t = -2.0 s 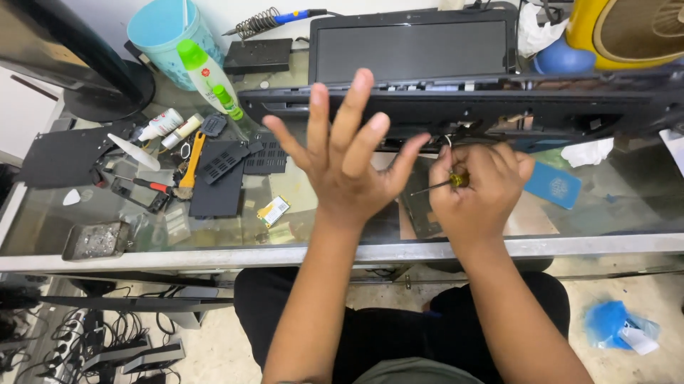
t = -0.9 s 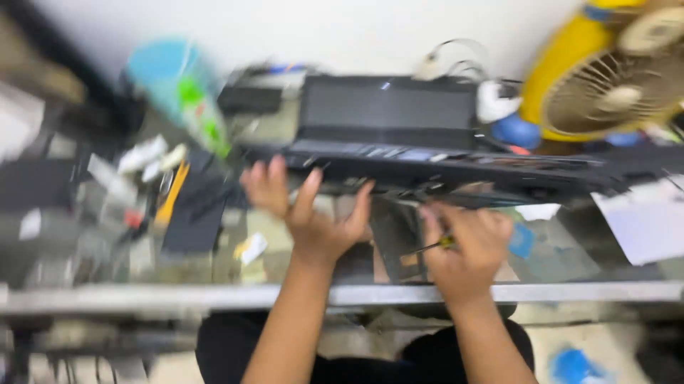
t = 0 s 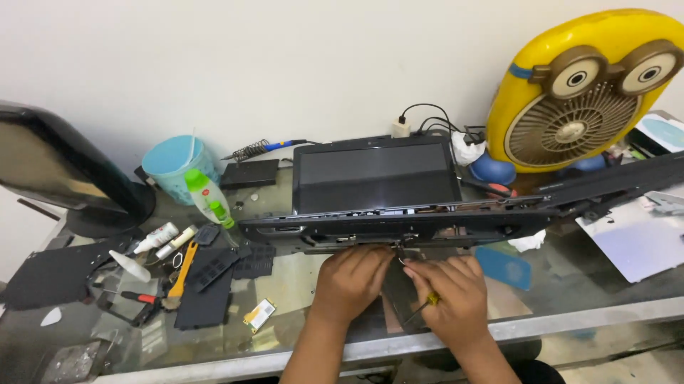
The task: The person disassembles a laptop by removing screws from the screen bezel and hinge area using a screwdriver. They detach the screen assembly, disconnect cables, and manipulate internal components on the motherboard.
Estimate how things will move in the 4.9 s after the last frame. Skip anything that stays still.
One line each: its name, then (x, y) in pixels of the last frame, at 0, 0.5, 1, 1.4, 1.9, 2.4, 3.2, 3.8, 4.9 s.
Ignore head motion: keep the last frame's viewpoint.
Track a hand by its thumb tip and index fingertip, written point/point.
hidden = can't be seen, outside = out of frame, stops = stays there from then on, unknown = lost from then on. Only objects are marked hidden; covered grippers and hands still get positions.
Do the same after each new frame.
dark gray Acer laptop: (385, 211) (386, 206) (386, 204) (386, 206) (391, 209) (391, 227) (384, 232) (388, 226) (393, 221)
small yellow-handled screwdriver: (430, 301) (433, 296) (422, 284) (427, 293) (518, 290) (504, 209) (488, 180) (491, 168) (496, 188)
thin white wire: (402, 260) (406, 253) (408, 246) (408, 246) (445, 306) (445, 306) (445, 306) hidden hidden
left hand: (388, 253)/(390, 256) (385, 254)/(387, 256) (385, 252)/(387, 248) (387, 252)/(389, 249) (357, 262)/(308, 179) (315, 261)/(311, 234) (308, 289)/(310, 280) (344, 338)/(352, 329) (359, 382)/(322, 322)
right hand: (408, 270)/(406, 267) (420, 270)/(412, 261) (413, 246)/(413, 251) (418, 260)/(421, 262) (508, 260)/(497, 263) (478, 209)/(472, 229) (462, 176)/(464, 185) (465, 158)/(468, 170) (477, 166)/(472, 167)

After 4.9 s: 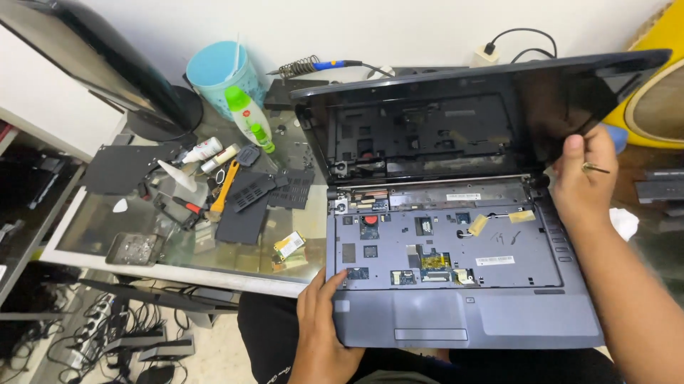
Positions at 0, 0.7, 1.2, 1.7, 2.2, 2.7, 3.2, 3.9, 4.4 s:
dark gray Acer laptop: (444, 192) (463, 176) (457, 176) (447, 163) (444, 179) (443, 168) (445, 173) (447, 177) (451, 177)
small yellow-handled screwdriver: (589, 167) (607, 173) (598, 199) (590, 222) hidden hidden hidden hidden hidden
left hand: (368, 332)/(344, 272) (356, 303)/(344, 227) (388, 315)/(342, 223) (377, 285)/(339, 211) (350, 164)/(353, 134) (350, 162)/(358, 141) (351, 163)/(358, 143) (341, 169)/(360, 141) (344, 169)/(362, 141)
right hand: (574, 136)/(566, 134) (603, 141)/(595, 155) (584, 171)/(586, 175) (579, 203)/(588, 208) (402, 158)/(386, 156) (383, 143)/(365, 150) (377, 155)/(367, 164) (374, 150)/(383, 157) (362, 150)/(364, 156)

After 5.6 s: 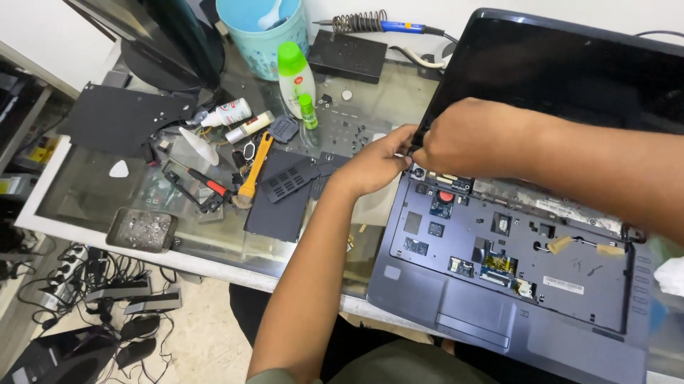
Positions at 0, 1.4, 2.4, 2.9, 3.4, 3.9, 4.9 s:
dark gray Acer laptop: (529, 194) (547, 203) stops
left hand: (406, 160)/(428, 134) (435, 150)/(440, 120) (441, 144)/(426, 128) (437, 146)/(428, 121) (449, 143)/(422, 134) (442, 149)/(441, 116) (446, 144)/(428, 123)
right hand: (450, 148)/(456, 155) (444, 143)/(453, 135) (449, 126)/(454, 141) (443, 131)/(453, 144) (444, 130)/(451, 144) (455, 124)/(462, 131) (448, 127)/(456, 127)

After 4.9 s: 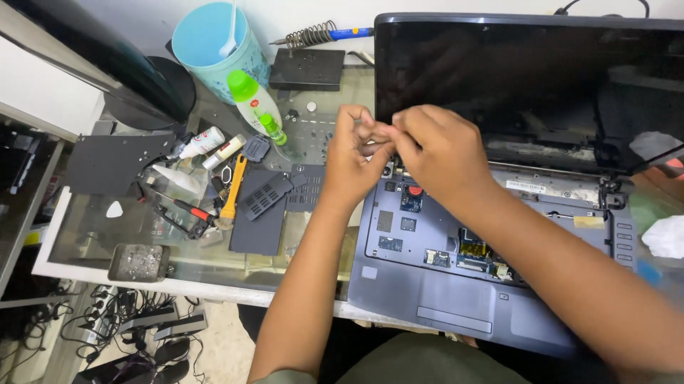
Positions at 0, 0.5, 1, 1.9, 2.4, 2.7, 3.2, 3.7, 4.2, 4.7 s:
left hand: (395, 142)/(370, 125) (399, 141)/(366, 125) (389, 131)/(365, 135) (391, 140)/(363, 124) (368, 143)/(346, 126) (386, 146)/(366, 120) (385, 138)/(358, 128) (396, 147)/(366, 127) (390, 149)/(368, 131) (385, 148)/(360, 133)
right hand: (390, 126)/(397, 126) (390, 132)/(393, 134) (377, 131)/(384, 132) (381, 135)/(390, 135) (379, 139)/(377, 137) (384, 132)/(388, 132) (382, 139)/(414, 140) (406, 138)/(415, 140) (416, 144)/(402, 142) (411, 145)/(411, 146)

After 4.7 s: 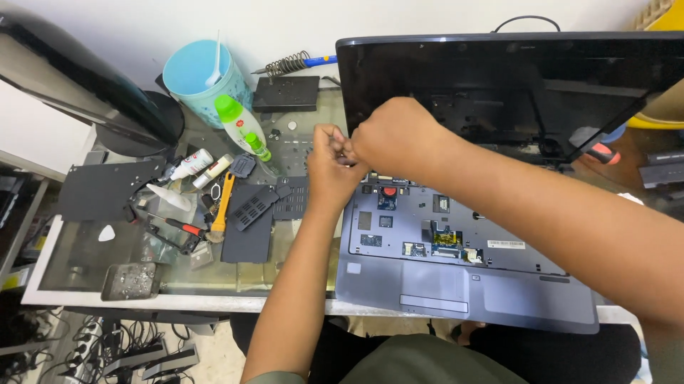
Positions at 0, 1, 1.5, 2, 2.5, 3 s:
left hand: (363, 155)/(339, 143) (361, 158)/(343, 142) (364, 159)/(346, 140) (360, 172)/(346, 142) (359, 171)/(353, 141) (364, 172)/(354, 138)
right hand: (385, 149)/(384, 149) (388, 152)/(374, 160) (377, 152)/(389, 151) (377, 159)/(366, 153) (381, 156)/(378, 155) (370, 160)/(376, 149)

